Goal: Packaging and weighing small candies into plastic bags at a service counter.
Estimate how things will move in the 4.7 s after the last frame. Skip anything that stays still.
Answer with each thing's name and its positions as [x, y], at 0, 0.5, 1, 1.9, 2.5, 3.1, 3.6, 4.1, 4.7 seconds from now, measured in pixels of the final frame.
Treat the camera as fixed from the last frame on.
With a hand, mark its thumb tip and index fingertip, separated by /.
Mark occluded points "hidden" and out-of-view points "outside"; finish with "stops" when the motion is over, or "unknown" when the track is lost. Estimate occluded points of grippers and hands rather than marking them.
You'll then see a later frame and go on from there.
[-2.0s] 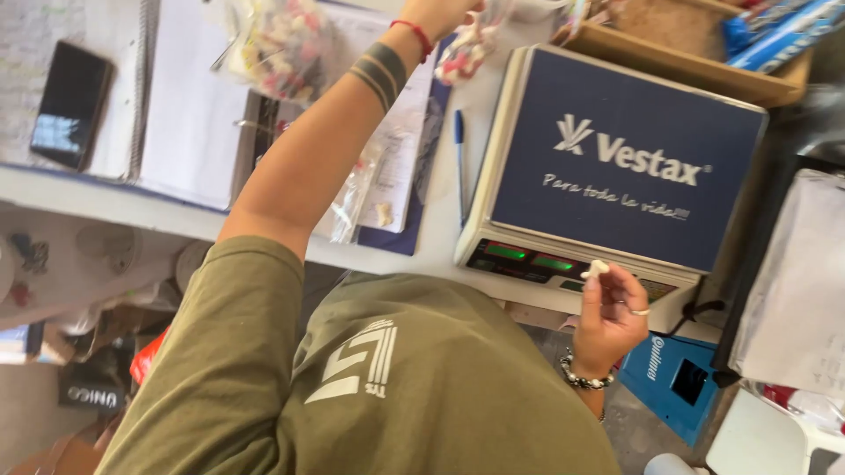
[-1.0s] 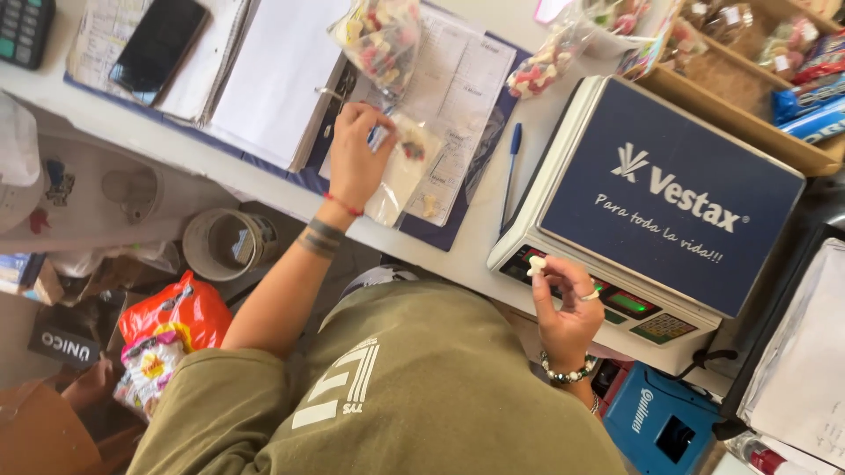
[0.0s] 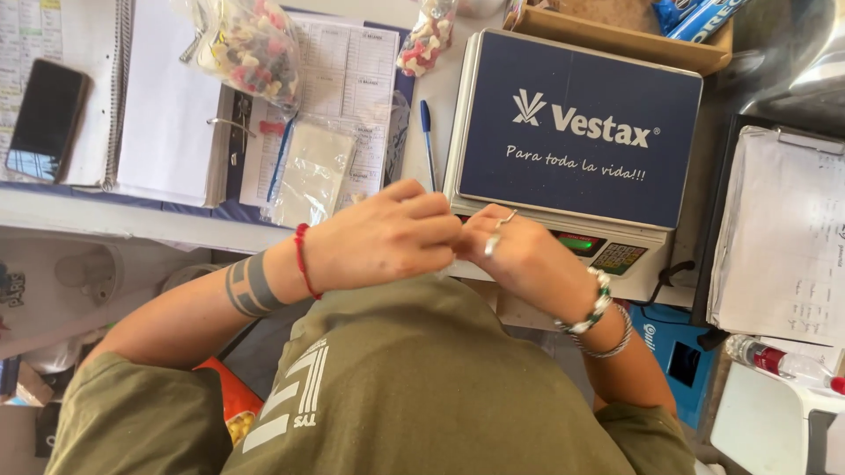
small clear bag of pink and white gummies: [442, 240] [441, 241] [440, 242] [556, 142] [554, 142] [554, 142] [558, 140] [574, 139] [574, 141]
pink bone-shaped gummy: [271, 128] [271, 128] [271, 128] [271, 128] [334, 178] [423, 248] [580, 196] [585, 136] hidden
white bone-shaped gummy: [358, 201] [358, 201] [358, 201] [358, 201] [387, 220] [434, 251] [572, 203] hidden hidden
left hand: [458, 250]/[432, 256] [435, 293]/[411, 284] [435, 240]/[430, 239] [341, 132]/[347, 115] [270, 151]/[269, 132] [413, 255]/[421, 252] [542, 168]/[555, 137] [580, 117]/[584, 119] [572, 132]/[573, 120]
right hand: [458, 247]/[464, 251] [424, 287]/[431, 282] [468, 247]/[457, 250] [561, 187]/[549, 180] [362, 216]/[364, 201] [430, 253]/[431, 243] [574, 205]/[600, 200] [584, 135]/[598, 127] [579, 151]/[585, 139]

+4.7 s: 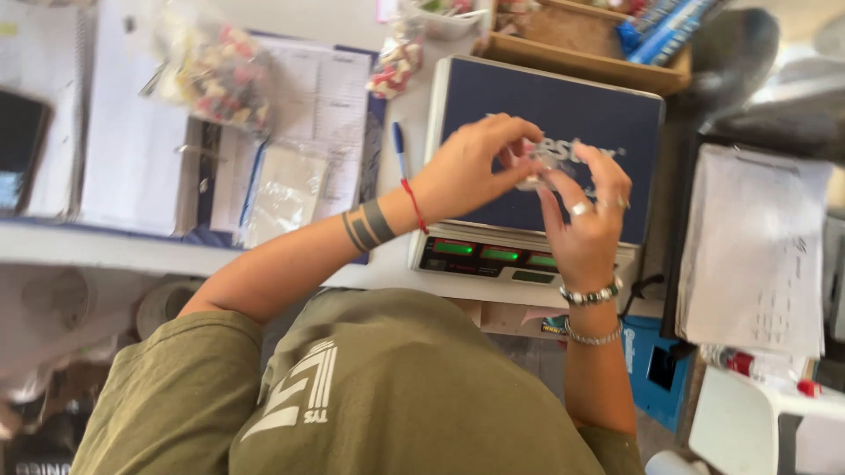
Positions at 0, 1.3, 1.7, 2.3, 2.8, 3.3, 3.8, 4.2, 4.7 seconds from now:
small clear bag of pink and white gummies: [539, 166] [522, 182] [522, 182] [522, 182] [522, 182] [522, 182] [539, 177] [536, 178] [533, 151]
large clear bag of mixed gummy candies: [218, 74] [228, 55] [228, 51] [221, 56] [215, 72] stops
bunch of pink gummy candies: hidden hidden hidden hidden [228, 119] [531, 253] [532, 200] [553, 175] [558, 130]
left hand: [534, 162]/[535, 150] [260, 120]/[159, 39] [258, 139]/[182, 55] [245, 129]/[160, 47] [241, 139]/[141, 65] [435, 208]/[439, 196] [530, 170]/[523, 175] [542, 163]/[537, 167] [531, 134]/[532, 134]
right hand: [542, 179]/[547, 168] [254, 107]/[252, 111] [241, 108]/[244, 113] [226, 117]/[236, 120] [235, 133]/[235, 107] [520, 253]/[542, 249] [524, 203]/[543, 190] [542, 172]/[563, 167] [536, 163]/[554, 147]

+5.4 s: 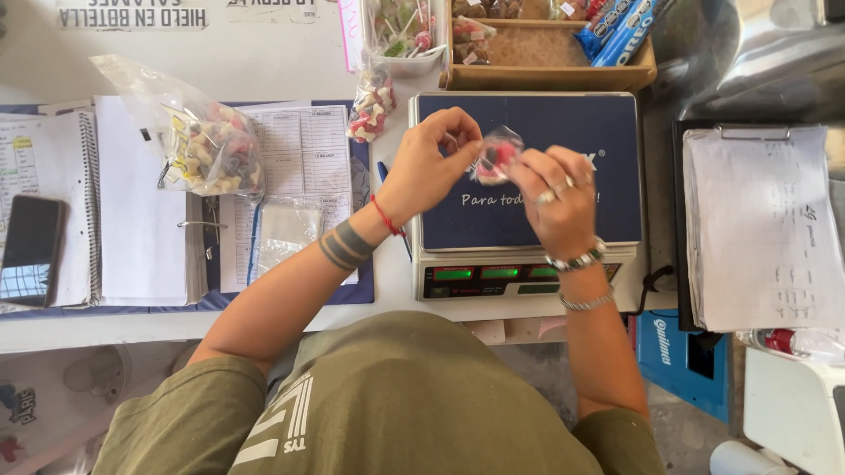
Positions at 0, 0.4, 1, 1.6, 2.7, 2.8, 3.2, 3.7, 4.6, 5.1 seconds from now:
small clear bag of pink and white gummies: [498, 157] [501, 176] [496, 191] [494, 210] [494, 210] [494, 210] [494, 210] [494, 210] [531, 200] [510, 185]
large clear bag of mixed gummy candies: [205, 145] [205, 145] [205, 145] [205, 145] [219, 130] [212, 130] [215, 141] [216, 153] stops
white and blue gummy candies: hidden hidden hidden hidden hidden hidden [232, 154] [575, 302] [544, 198] [522, 168]
left hand: [481, 147]/[480, 146] [496, 152]/[494, 152] [444, 210]/[429, 166] [202, 224]/[137, 202] [269, 194]/[187, 132] [270, 194]/[183, 132] [264, 208]/[166, 139] [395, 258]/[384, 233] [531, 205]/[555, 185] [508, 177]/[532, 155]
right hand: [510, 171]/[508, 172] [524, 185]/[520, 178] [499, 236]/[506, 212] [343, 232]/[334, 223] [227, 167]/[219, 162] [223, 170]/[210, 159] [234, 164]/[236, 144] [564, 304]/[583, 292] [558, 208]/[564, 189] [537, 173]/[536, 158]

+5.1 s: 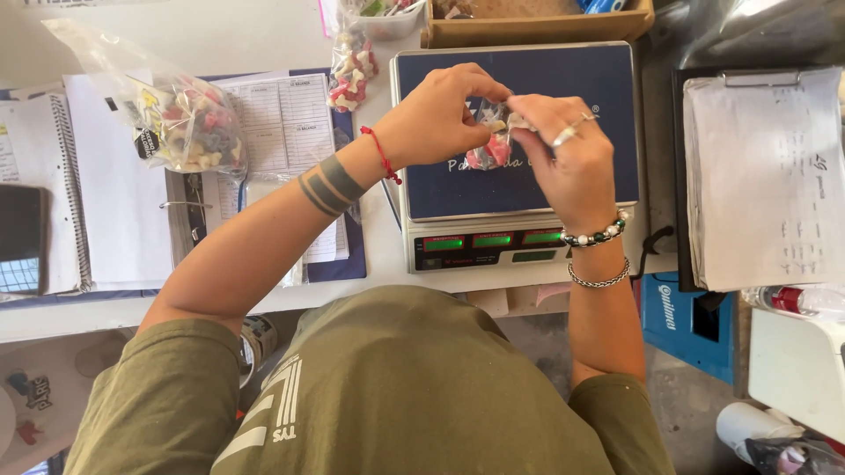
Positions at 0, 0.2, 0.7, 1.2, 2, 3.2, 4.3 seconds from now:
small clear bag of pink and white gummies: [490, 140] [489, 139] [489, 136] [487, 137] [485, 127] [510, 161] [509, 156]
white and blue gummy candies: [498, 117] [493, 113] [491, 109] [482, 109] hidden hidden hidden
left hand: [486, 130]/[511, 106] [480, 127]/[509, 101] [477, 125]/[506, 102] [468, 124]/[505, 104] [462, 123]/[500, 80] [324, 216]/[333, 189] [254, 238]/[259, 219]
right hand: [515, 122]/[511, 104] [504, 121]/[508, 115] [513, 117]/[507, 112] [514, 118]/[502, 113] [479, 132]/[475, 110] [532, 201]/[542, 195] [520, 208]/[535, 197]

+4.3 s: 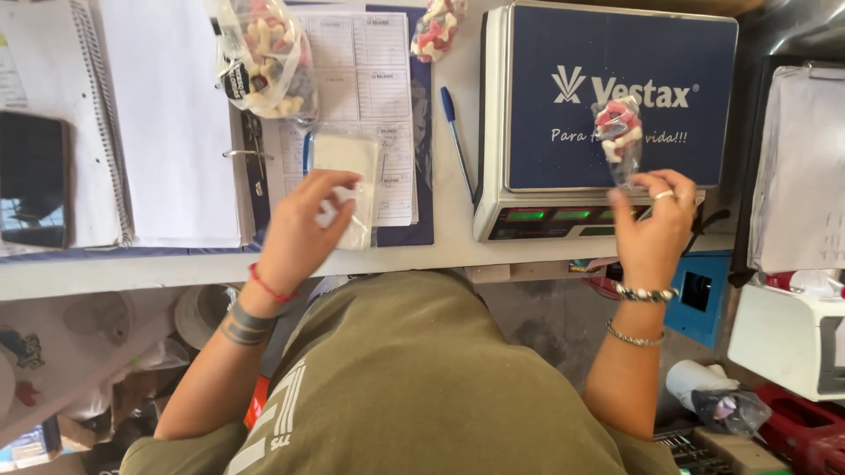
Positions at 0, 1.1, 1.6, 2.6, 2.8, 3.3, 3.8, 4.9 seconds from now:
small clear bag of pink and white gummies: [618, 135] outside outside stops
small clear plastic bag: hidden hidden hidden [342, 189] [337, 188] [364, 167] [419, 196] [523, 226]
left hand: [351, 203]/[360, 183] [347, 188]/[351, 169] [312, 190]/[315, 170] [335, 204]/[333, 211] [335, 207]/[331, 211] [356, 214]/[317, 169] [402, 199]/[417, 197] [514, 229]/[497, 242]
right hand: [622, 189]/[640, 179] outside [418, 119]/[424, 126] [341, 211]/[326, 192] [330, 196]/[336, 190] [382, 175]/[376, 173] [428, 233]/[435, 220] [546, 214]/[572, 205]

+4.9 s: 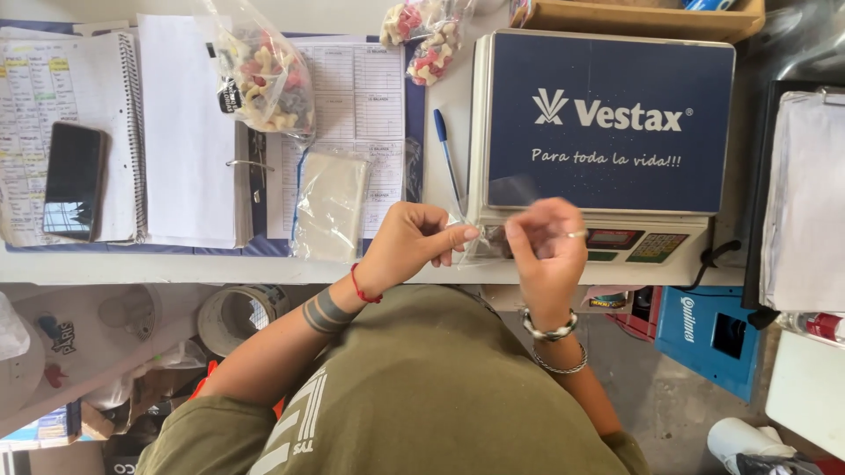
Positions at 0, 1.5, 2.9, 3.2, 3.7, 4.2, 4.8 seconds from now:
small clear plastic bag: [486, 232] hidden [307, 176] [302, 173] [304, 174] [311, 176] [294, 180]
large clear bag of mixed gummy candies: [261, 79] [261, 79] [260, 62] [269, 61] [275, 77] [259, 68] [252, 76]
left hand: [475, 234]/[460, 248] [629, 206]/[591, 213] [316, 194]/[306, 172] [306, 180]/[295, 167] [311, 175]/[299, 165] [310, 179]/[300, 160] [326, 201]/[307, 177]
right hand: [510, 221]/[535, 213] [546, 244]/[571, 236] [290, 101]/[296, 113] [285, 108]/[297, 121] [286, 122]/[292, 130] [271, 121]/[278, 128] [283, 174]/[266, 158]

